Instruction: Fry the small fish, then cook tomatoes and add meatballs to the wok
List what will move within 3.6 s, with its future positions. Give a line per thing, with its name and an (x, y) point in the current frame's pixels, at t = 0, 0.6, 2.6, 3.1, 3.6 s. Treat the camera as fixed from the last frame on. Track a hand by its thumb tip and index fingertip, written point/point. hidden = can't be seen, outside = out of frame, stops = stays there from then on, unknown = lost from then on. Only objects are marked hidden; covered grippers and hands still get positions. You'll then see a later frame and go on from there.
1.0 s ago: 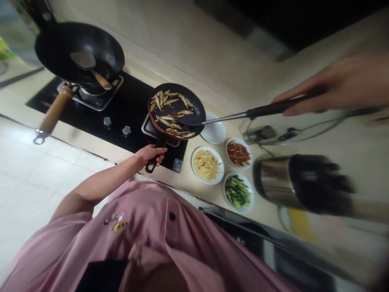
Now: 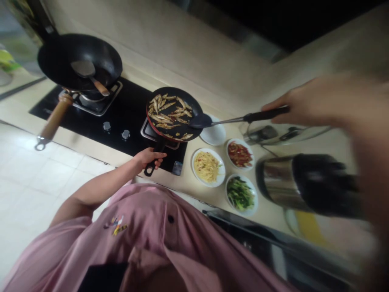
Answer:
black spatula with steel shaft: (238, 119) (214, 103) (211, 116) (239, 117) hidden
batch of small fried fish: (168, 112) (166, 111) (168, 103) (170, 108) hidden
right hand: (263, 116)/(255, 112) (237, 117)/(231, 112) (228, 125)/(230, 116) (262, 99)/(267, 105) unknown

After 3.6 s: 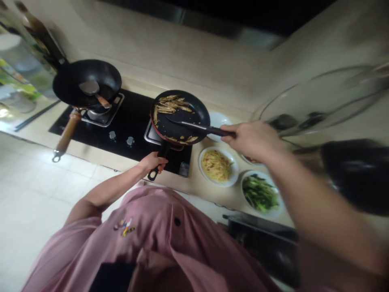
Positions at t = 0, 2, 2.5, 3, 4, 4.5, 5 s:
black spatula with steel shaft: hidden (253, 148) (262, 134) (244, 135) (204, 138) (222, 140) (200, 117)
batch of small fried fish: hidden (173, 115) (172, 114) (170, 115) (167, 115) (175, 108) (179, 94)

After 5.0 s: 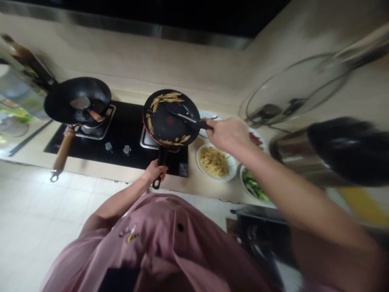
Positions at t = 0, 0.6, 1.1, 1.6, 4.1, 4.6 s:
black spatula with steel shaft: (190, 119) (182, 125) (205, 133) hidden (171, 120) (171, 120)
batch of small fried fish: (167, 101) (162, 104) (182, 109) hidden (136, 129) hidden
left hand: (169, 169)/(163, 167) (174, 171)/(166, 170) (171, 165)/(164, 163) (172, 164)/(165, 162) (0, 149)/(3, 147) (12, 106)/(2, 104)
right hand: (207, 132)/(207, 128) (204, 145)/(206, 139) (228, 152)/(228, 146) unknown

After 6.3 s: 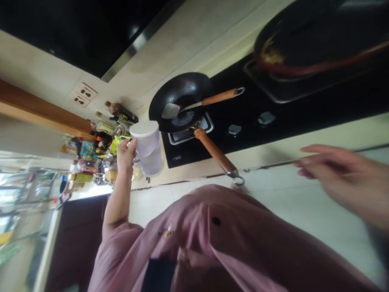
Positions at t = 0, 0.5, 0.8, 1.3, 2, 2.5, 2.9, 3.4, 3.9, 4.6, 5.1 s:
clear water pitcher with white lid: (148, 148) (152, 147) (151, 147) (150, 145) (146, 143) (145, 144) (144, 143) (143, 142) stops
left hand: (136, 139)/(133, 145) (145, 134)/(139, 141) (145, 131)/(140, 137) (146, 129)/(140, 135) (141, 126)/(135, 132) (141, 126)/(135, 131) (141, 125)/(135, 130) stops
right hand: (299, 162)/(298, 151) (316, 164)/(312, 153) (317, 165)/(314, 154) (318, 166)/(315, 156) (319, 166)/(314, 156) (317, 166)/(314, 156) (315, 166)/(311, 157) (313, 166)/(308, 156) (313, 165)/(308, 154) (310, 164)/(306, 155) (310, 165)/(306, 156)

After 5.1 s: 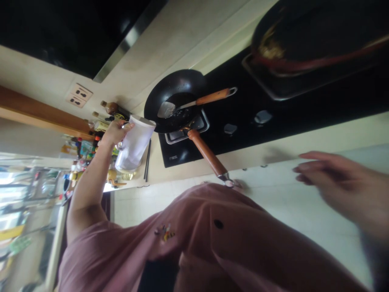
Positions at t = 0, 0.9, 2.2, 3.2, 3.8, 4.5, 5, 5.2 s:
clear water pitcher with white lid: (135, 143) (135, 143) (139, 141) (139, 141) (138, 141) (128, 134) stops
left hand: (134, 125)/(127, 130) (132, 125)/(126, 129) (126, 129)/(123, 138) (138, 124)/(134, 129) (138, 124)/(134, 128) (109, 132)/(115, 137) (119, 140)/(125, 140) (121, 139)/(128, 142)
right hand: (299, 168)/(298, 157) (299, 168)/(297, 157) (289, 169)/(293, 159) (295, 172)/(294, 160) (287, 169)/(287, 158) (269, 167)/(275, 158) (275, 172)/(279, 161) (273, 174)/(281, 164)

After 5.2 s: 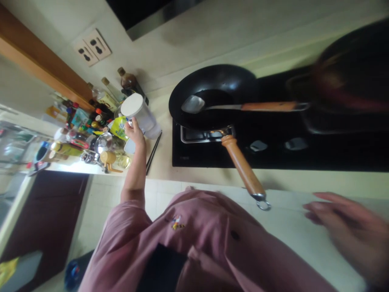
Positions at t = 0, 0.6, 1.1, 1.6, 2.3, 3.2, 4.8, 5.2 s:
red-rimmed black frying pan: (354, 71) (354, 71) (354, 71) (354, 71) (376, 63) outside outside outside
right hand: (309, 204)/(310, 193) (287, 191)/(291, 186) (304, 207)/(294, 198) outside outside unknown

